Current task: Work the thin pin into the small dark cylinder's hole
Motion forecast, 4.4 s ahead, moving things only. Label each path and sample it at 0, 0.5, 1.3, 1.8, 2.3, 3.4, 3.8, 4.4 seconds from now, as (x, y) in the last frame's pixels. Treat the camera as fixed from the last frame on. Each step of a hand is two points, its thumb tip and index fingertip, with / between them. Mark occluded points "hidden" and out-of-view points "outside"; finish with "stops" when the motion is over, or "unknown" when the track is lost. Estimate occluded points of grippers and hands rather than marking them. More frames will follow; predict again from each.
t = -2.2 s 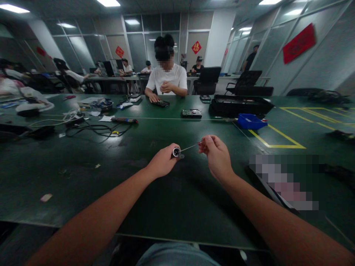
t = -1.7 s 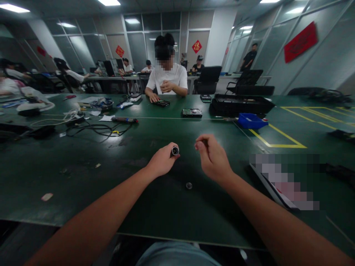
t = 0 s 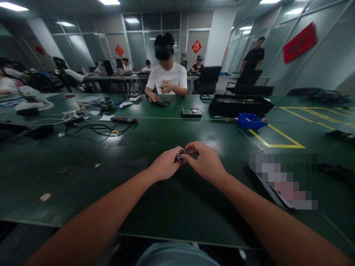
small dark cylinder with silver rim: (179, 157) (179, 157) (174, 151) stops
thin red-handled pin tool: (195, 151) (193, 153) (192, 148) (190, 147) (191, 146) (187, 151) (186, 151) (190, 150)
small round end cap: (181, 157) (181, 157) (174, 151) stops
left hand: (184, 161)/(186, 158) (183, 161)/(186, 158) (178, 155)/(178, 151) stops
right hand: (184, 155)/(185, 150) (183, 157)/(185, 152) (197, 143)/(193, 142) (195, 144)/(192, 142) (196, 142)/(193, 141) (187, 150)/(196, 156) (188, 154)/(185, 151) (192, 147)/(188, 143)

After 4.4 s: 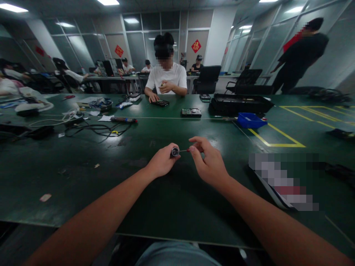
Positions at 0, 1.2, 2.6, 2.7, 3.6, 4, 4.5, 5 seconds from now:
right hand: (191, 147)/(188, 142) (196, 141)/(193, 141) (202, 136)/(199, 141) (204, 135)/(200, 139) (192, 147)/(189, 147) (194, 144)/(191, 143) (203, 136)/(199, 139) (187, 147)/(192, 152)

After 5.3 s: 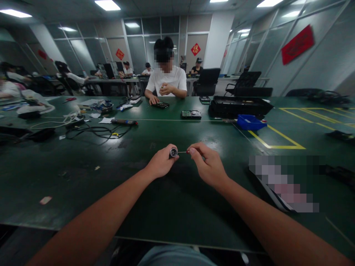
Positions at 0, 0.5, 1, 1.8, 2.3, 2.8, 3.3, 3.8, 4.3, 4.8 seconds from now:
thin red-handled pin tool: (187, 152) (193, 149) (193, 147) (188, 153) (189, 151) (194, 148) (190, 150) stops
right hand: (191, 150)/(187, 153) (201, 138)/(197, 143) (199, 139)/(196, 143) (187, 151)/(193, 154) (193, 148)/(192, 145) (203, 138)/(199, 142) (191, 145)/(196, 150) (192, 147)/(191, 151) (191, 146)/(191, 150) (193, 147)/(191, 145)

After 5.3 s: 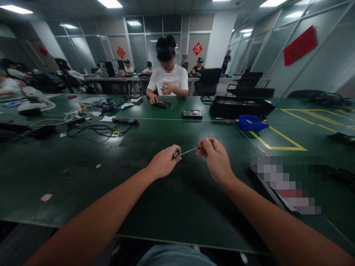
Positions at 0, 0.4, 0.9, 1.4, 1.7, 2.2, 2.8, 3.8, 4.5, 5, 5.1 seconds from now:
thin red-handled pin tool: (196, 149) (193, 148) (190, 151) (190, 153) (190, 152) (193, 147) (193, 148) (195, 147) (193, 148) (190, 151) (191, 152)
right hand: (204, 138)/(200, 143) (198, 142)/(195, 145) (189, 149)/(193, 151) (192, 149)/(190, 152) (193, 149)/(189, 151) (201, 139)/(196, 144) (197, 142)/(195, 144) (205, 136)/(201, 142) (198, 141)/(195, 144) (192, 148)/(192, 149) (193, 150)/(190, 150)

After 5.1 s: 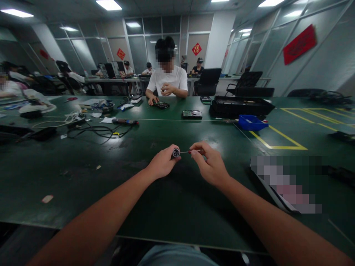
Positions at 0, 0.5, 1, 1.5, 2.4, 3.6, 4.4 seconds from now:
right hand: (193, 150)/(190, 151) (202, 137)/(198, 144) (200, 141)/(196, 143) (191, 150)/(191, 150) (201, 139)/(197, 143) (193, 148)/(190, 147) (191, 150)/(189, 147)

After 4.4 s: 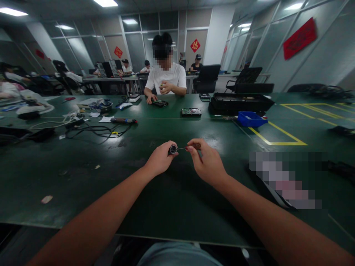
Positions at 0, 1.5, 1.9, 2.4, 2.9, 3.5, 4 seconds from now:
thin red-handled pin tool: (187, 148) (187, 149) (188, 148) (189, 149) (191, 150) (191, 168) hidden
right hand: (189, 147)/(187, 145) (190, 146)/(188, 145) (191, 146)/(189, 145) (192, 146)/(190, 146) (192, 144)/(192, 146) (183, 175)/(189, 173) (182, 167)/(177, 167)

